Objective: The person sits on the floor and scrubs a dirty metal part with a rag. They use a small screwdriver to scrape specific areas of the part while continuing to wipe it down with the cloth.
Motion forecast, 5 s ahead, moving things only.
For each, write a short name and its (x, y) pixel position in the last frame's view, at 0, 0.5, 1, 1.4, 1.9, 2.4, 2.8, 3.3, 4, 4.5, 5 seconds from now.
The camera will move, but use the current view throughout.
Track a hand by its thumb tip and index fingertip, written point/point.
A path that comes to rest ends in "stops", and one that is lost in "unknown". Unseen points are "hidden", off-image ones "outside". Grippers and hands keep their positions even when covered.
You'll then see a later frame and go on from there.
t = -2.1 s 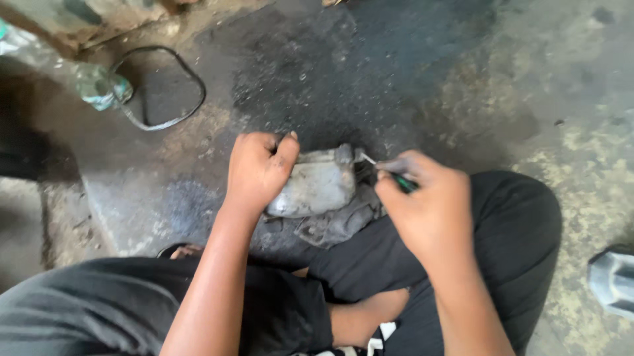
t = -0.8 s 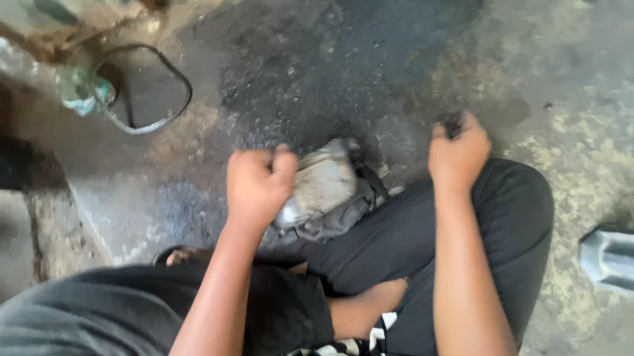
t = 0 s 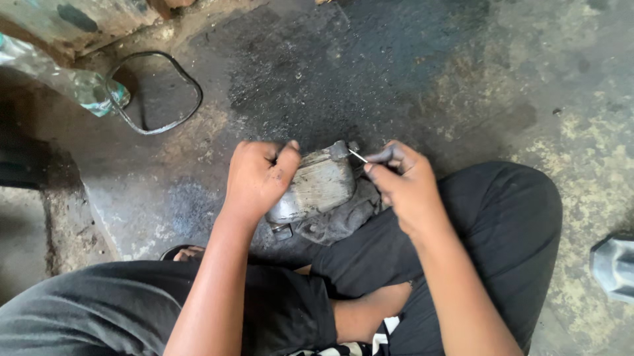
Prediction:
dirty silver metal cover: (311, 187) (315, 191) (304, 182) (316, 185) (296, 174) (311, 176) (310, 176) (306, 173) (307, 177) (332, 186) (334, 187)
small green-handled screwdriver: (368, 163) (366, 166) (364, 169) (371, 167) (431, 129) (389, 135) (394, 142) (368, 132) stops
small folded dark gray scrubbing cloth: (382, 184) (382, 184) (382, 184) (382, 184) (382, 184) (382, 184) (382, 184) (382, 184) (390, 151) (371, 156) (361, 163)
left hand: (294, 145)/(279, 171) (294, 158)/(282, 170) (281, 144)/(273, 154) (297, 147)/(286, 162) (259, 151)/(259, 166) (283, 150)/(272, 165) (279, 147)/(270, 163) (272, 143)/(266, 160) (278, 146)/(271, 160) (328, 162)/(308, 181) (351, 175)/(315, 177)
right hand: (370, 168)/(370, 165) (508, 110)/(516, 102) (369, 176)/(366, 172) (373, 173)/(366, 166) (430, 132)/(423, 127) (397, 150)/(394, 138) (393, 159)/(392, 148) (405, 156)/(407, 143) (385, 153)/(398, 149) (371, 155)/(376, 150) (357, 163)/(367, 164)

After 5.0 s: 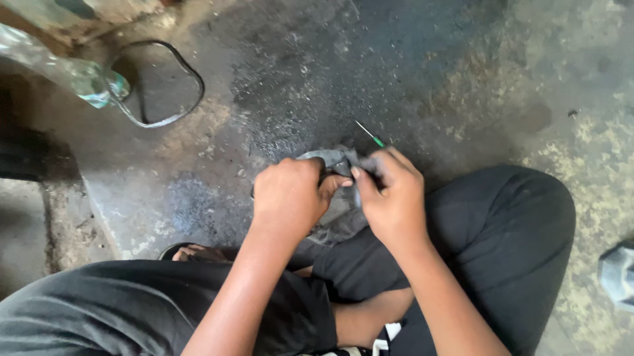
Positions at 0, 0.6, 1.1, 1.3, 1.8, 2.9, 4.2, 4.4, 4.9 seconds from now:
dirty silver metal cover: (333, 193) (332, 198) (333, 197) (333, 201) (328, 196) (300, 190) (311, 197) stops
small folded dark gray scrubbing cloth: (362, 170) (361, 173) (356, 158) (361, 174) (350, 159) (327, 159) (353, 142) (343, 152) (332, 142)
left hand: (350, 181)/(314, 183) (348, 184)/(312, 184) (350, 181)/(317, 181) (350, 185)/(315, 187) (343, 177)/(306, 180) (319, 161)/(287, 162) (327, 174)/(295, 171) stops
right hand: (357, 169)/(367, 170) (358, 172)/(367, 170) (358, 164)/(371, 163) (362, 184)/(373, 180) (349, 162)/(361, 153) (318, 127)/(315, 146) (352, 136)/(351, 133) (348, 143)/(350, 144) (333, 136)/(330, 146)

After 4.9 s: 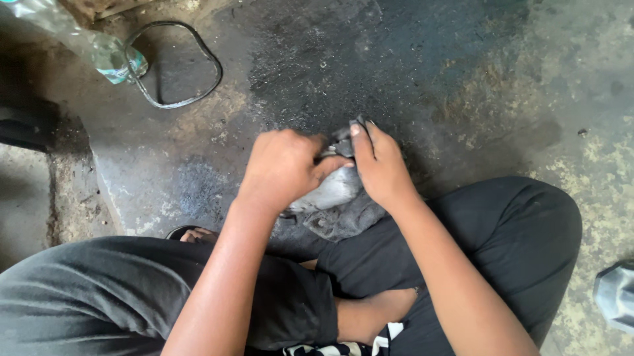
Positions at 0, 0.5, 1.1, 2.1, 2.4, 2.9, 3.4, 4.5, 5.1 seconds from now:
small folded dark gray scrubbing cloth: (357, 133) (417, 119) (355, 135) (364, 142) (382, 117) (361, 140) (401, 110) (365, 134) (377, 123)
right hand: (358, 128)/(351, 137) (431, 90)/(400, 102) (364, 116)/(362, 139) (359, 118)/(356, 137) (378, 94)/(362, 110) (356, 108)/(361, 140) (415, 81)/(368, 105) (365, 107)/(343, 124) (376, 94)/(363, 117)

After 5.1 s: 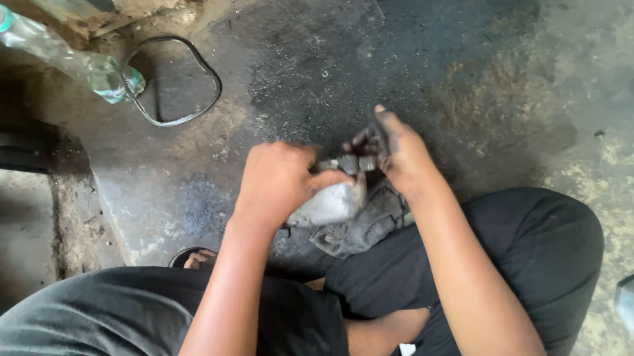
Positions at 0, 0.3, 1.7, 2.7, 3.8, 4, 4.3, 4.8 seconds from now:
dirty silver metal cover: (328, 200) (330, 200) (326, 202) (331, 206) (330, 211) (336, 212) (352, 212) (367, 217)
small folded dark gray scrubbing cloth: (381, 136) (377, 151) (370, 157) (373, 157) (354, 155) (379, 146) (383, 161) (379, 164)
left hand: (353, 180)/(311, 172) (353, 177)/(313, 171) (352, 189)/(308, 171) (356, 192)/(317, 169) (356, 196)/(313, 174) (361, 197)/(314, 184) (375, 194)/(328, 182) (389, 201)/(350, 187)
right hand: (379, 106)/(366, 130) (377, 122)/(348, 145) (371, 133)/(356, 151) (382, 134)/(356, 146) (352, 141)/(363, 170) (377, 114)/(362, 150) (390, 127)/(358, 159) (362, 137)/(375, 167)

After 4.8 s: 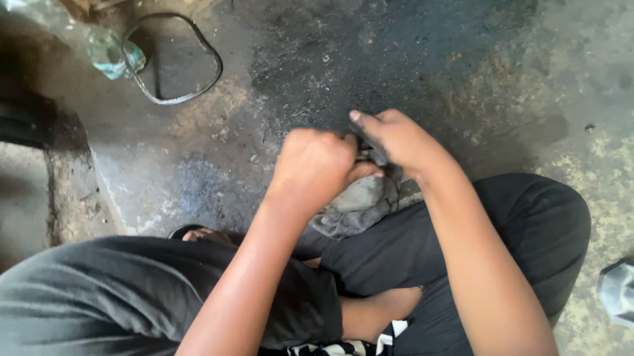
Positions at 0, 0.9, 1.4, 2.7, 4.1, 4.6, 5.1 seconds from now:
dirty silver metal cover: (357, 190) (363, 176) (353, 179) (351, 178) (362, 187) (352, 177) (348, 177)
small folded dark gray scrubbing cloth: (369, 141) (385, 132) (377, 140) (379, 151) (391, 147) (382, 147) (391, 138)
left hand: (378, 173)/(341, 161) (370, 151)/(353, 139) (360, 153)/(333, 149) (363, 153)/(341, 146) (376, 163)/(350, 153) (364, 152)/(330, 148) (358, 150)/(326, 144)
right hand: (354, 114)/(365, 145) (386, 97)/(381, 134) (375, 111)/(379, 145) (377, 127)/(373, 137) (388, 119)/(383, 146) (383, 124)/(381, 149) (396, 110)/(366, 137)

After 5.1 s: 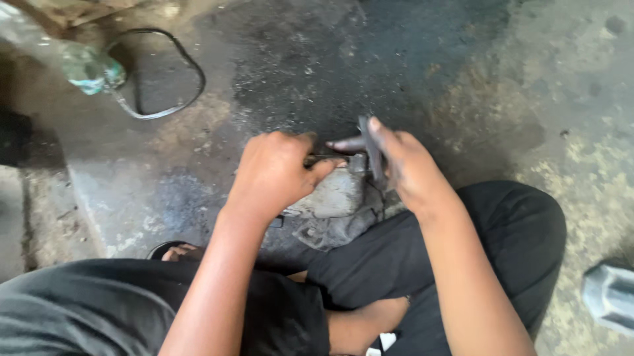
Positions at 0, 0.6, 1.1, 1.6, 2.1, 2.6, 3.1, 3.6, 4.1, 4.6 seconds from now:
dirty silver metal cover: (331, 192) (330, 194) (317, 188) (316, 189) (319, 189) (315, 188) (319, 191) (338, 190) (341, 184) (360, 196)
small folded dark gray scrubbing cloth: (372, 151) (394, 147) (361, 152) (350, 157) (362, 140) (348, 148) (350, 161) (357, 146) (361, 126) (381, 148)
left hand: (340, 165)/(308, 159) (344, 169)/(309, 165) (328, 158)/(298, 155) (327, 153)/(297, 155) (322, 149)/(299, 156) (309, 132)/(297, 141) (310, 135)/(301, 139) (327, 144)/(312, 153) (320, 131)/(310, 148) (349, 172)/(340, 170)
right hand: (376, 124)/(348, 151) (395, 115)/(381, 140) (361, 130)/(342, 128) (353, 132)/(334, 137) (369, 122)/(348, 129) (353, 140)/(328, 145) (350, 153)/(340, 158) (364, 124)/(349, 149) (362, 125)/(347, 118) (375, 121)/(363, 143)

